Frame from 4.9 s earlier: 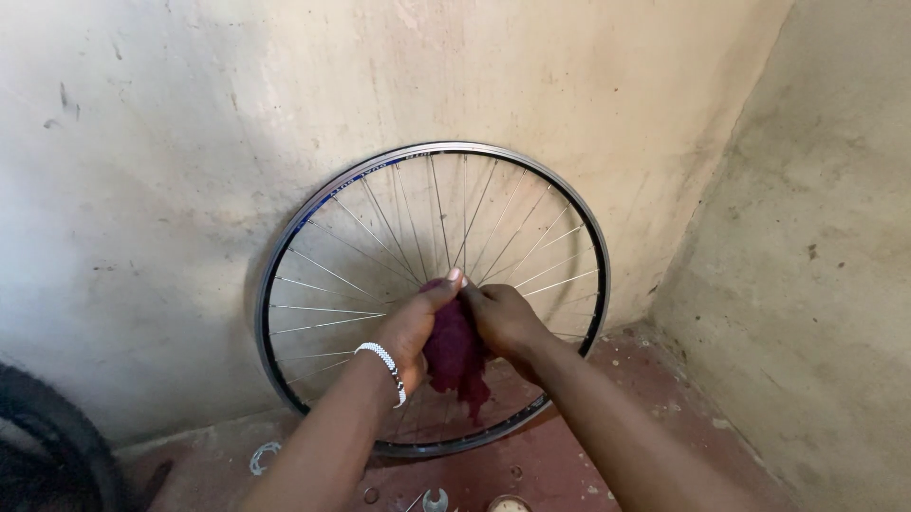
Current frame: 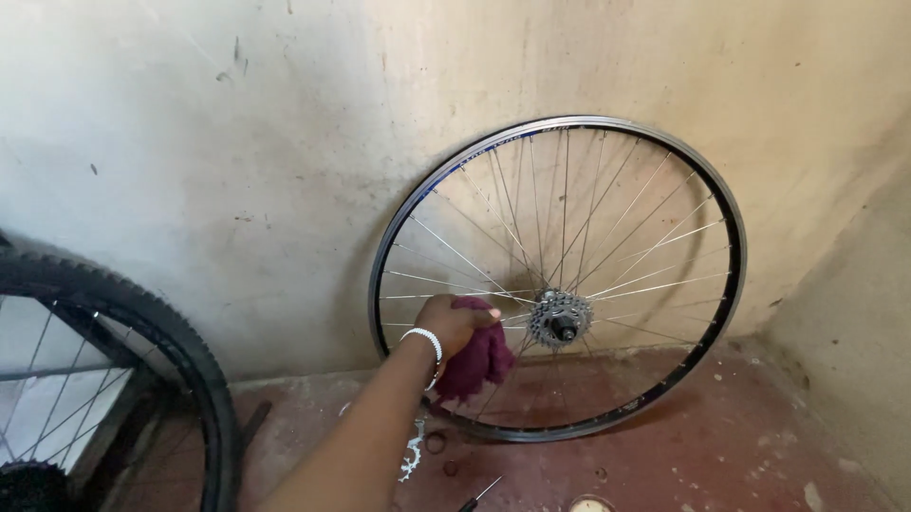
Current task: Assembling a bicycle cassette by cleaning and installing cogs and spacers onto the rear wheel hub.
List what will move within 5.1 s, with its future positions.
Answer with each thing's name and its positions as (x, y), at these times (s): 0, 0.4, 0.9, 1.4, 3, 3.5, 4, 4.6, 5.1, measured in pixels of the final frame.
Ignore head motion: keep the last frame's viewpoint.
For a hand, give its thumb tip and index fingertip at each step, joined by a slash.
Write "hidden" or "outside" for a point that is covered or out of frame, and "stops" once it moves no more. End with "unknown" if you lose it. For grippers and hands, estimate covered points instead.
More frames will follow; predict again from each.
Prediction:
maroon cleaning cloth: (477, 353) (492, 368) (404, 427) (361, 444) (437, 439) (430, 429) (405, 437) (410, 418) (428, 439)
small black-handled screwdriver: (475, 499) (475, 499) (475, 499) (475, 499) (475, 499) (475, 499) (508, 495) (546, 490) hidden
silver wrench: hidden hidden hidden hidden hidden hidden outside (553, 480) hidden
left hand: (503, 326)/(491, 321) (500, 319)/(510, 314) (446, 408)/(426, 406) (387, 435)/(376, 431) (470, 416)/(446, 414) (455, 409)/(443, 416) (442, 420)/(421, 414) (450, 402)/(421, 401) (457, 419)/(442, 414)
right hand: (689, 482)/outside (499, 349)/(504, 369) (475, 439)/(471, 452) (434, 443)/(437, 444) unknown

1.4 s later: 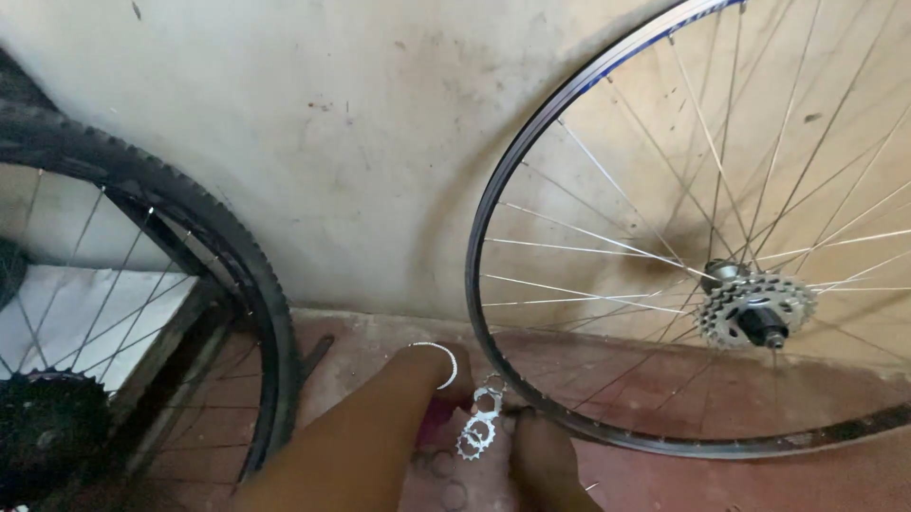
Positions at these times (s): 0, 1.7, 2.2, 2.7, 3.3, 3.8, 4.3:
maroon cleaning cloth: (436, 420) (570, 470) (556, 449) (497, 430) (518, 417) (555, 467) (551, 420)
silver wrench: hidden hidden hidden outside (656, 502) hidden hidden
left hand: (470, 416)/(454, 406) (636, 453)/(584, 433) (608, 433)/(573, 429) (552, 421)/(519, 402) (583, 410)/(533, 394) (616, 455)/(574, 428) (602, 403)/(584, 391)

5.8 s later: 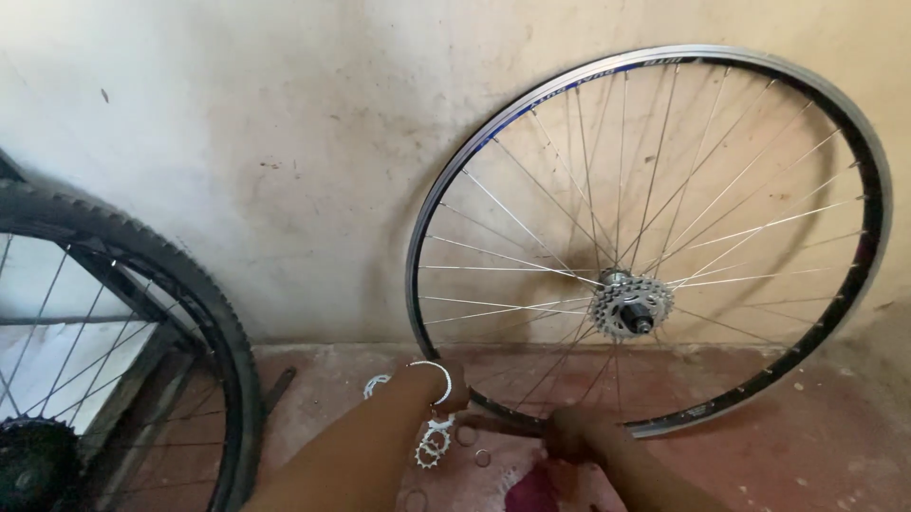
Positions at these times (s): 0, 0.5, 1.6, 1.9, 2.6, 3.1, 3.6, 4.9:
maroon cleaning cloth: (535, 492) (555, 473) hidden hidden hidden hidden hidden outside
dark spacer ring: (467, 435) (467, 435) (660, 332) (655, 326) (648, 317) (652, 318) (657, 314) hidden
left hand: (481, 399)/(472, 401) (454, 423)/(453, 409) (643, 333)/(643, 328) (640, 326)/(644, 317) (628, 326)/(635, 317) (632, 328)/(638, 323) (632, 330)/(636, 321) (492, 416)/(471, 417)
right hand: (550, 454)/(561, 452) (492, 419)/(474, 422) (684, 335)/(680, 325) (673, 331)/(664, 321) (672, 316)/(670, 308) (678, 323)/(671, 311) (695, 322)/(677, 321) (564, 364)/(572, 395)

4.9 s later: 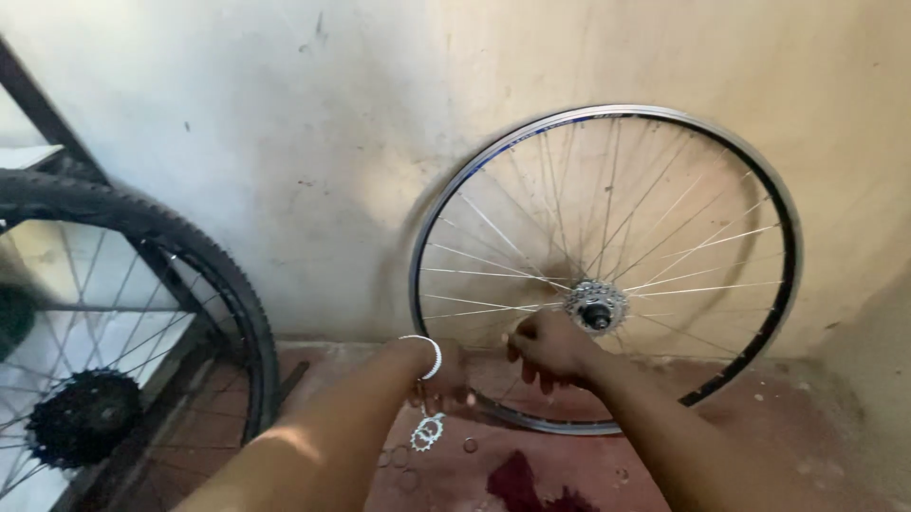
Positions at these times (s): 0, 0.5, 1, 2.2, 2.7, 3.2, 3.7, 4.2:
silver cassette cog: (373, 389) (373, 389) (373, 389) (373, 390) (403, 369) (555, 290) (594, 300) (599, 315)
left hand: (462, 401)/(445, 402) (346, 329)/(361, 349) (362, 398)/(355, 373) (371, 400)/(356, 380) (397, 372)/(397, 371) (526, 277)/(541, 293) (592, 278)/(583, 286) (570, 297)/(577, 298)
right hand: (513, 349)/(520, 375) (407, 408)/(401, 413) (419, 421)/(413, 426) (399, 423)/(395, 425) (406, 355)/(409, 357) (566, 218)/(587, 312) (611, 260)/(614, 265) (618, 297)/(616, 298)

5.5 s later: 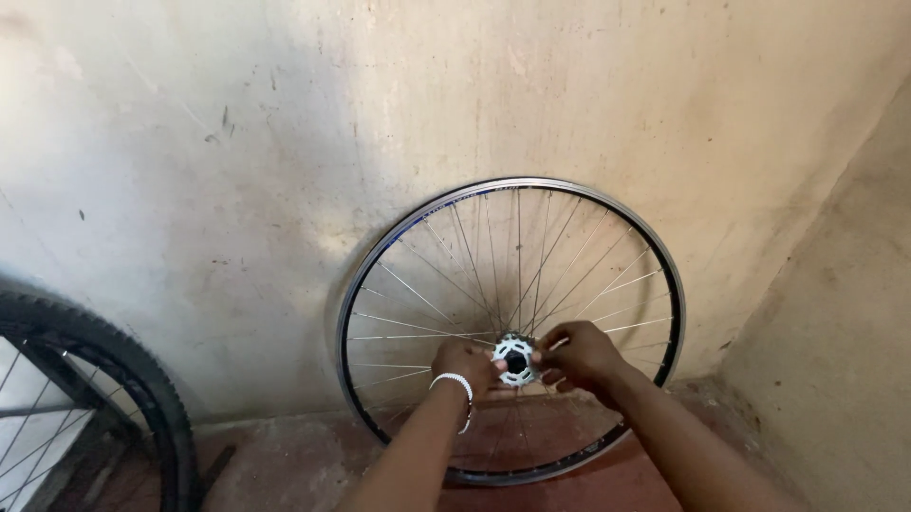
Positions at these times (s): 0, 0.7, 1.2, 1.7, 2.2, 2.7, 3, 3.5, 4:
silver cassette cog: (515, 361) (525, 374) (523, 375) (521, 374) (524, 378) (521, 376) (521, 374) (518, 364) (519, 366)
left hand: (503, 365)/(501, 363) (488, 370)/(496, 375) (492, 372)/(494, 373) (492, 374)/(497, 381) (487, 369)/(497, 373) stops
right hand: (534, 358)/(538, 350) (545, 370)/(547, 363) (539, 368)/(541, 366) (538, 368)/(541, 366) (540, 369)/(540, 370) (542, 372)/(541, 368) (539, 368)/(539, 361) (542, 358)/(548, 359) (543, 354)/(552, 360)

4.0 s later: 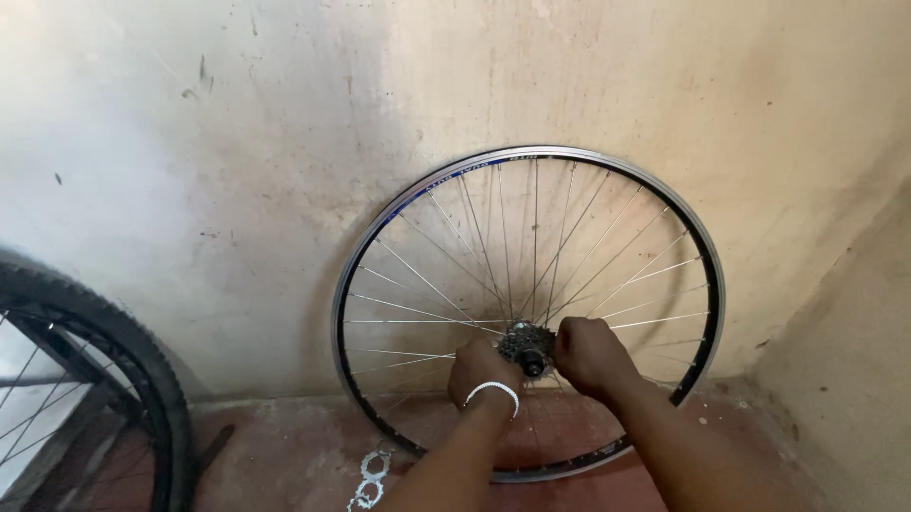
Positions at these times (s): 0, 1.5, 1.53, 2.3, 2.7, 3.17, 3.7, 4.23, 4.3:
thin metal spacer ring: hidden hidden hidden (408, 476) (408, 476) (411, 476) (438, 495) (524, 377) (525, 368)
left hand: (503, 365)/(501, 359) outside/(320, 509) outside outside (354, 479)/(352, 459) (396, 499)/(409, 492) (435, 505)/(440, 497) (511, 375)/(507, 382) (514, 370)/(511, 375)
right hand: (557, 344)/(566, 350) outside outside (384, 507)/(385, 509) (416, 494)/(417, 478) outside/(422, 509) (445, 495)/(446, 489) (530, 376)/(530, 372) (534, 369)/(533, 365)

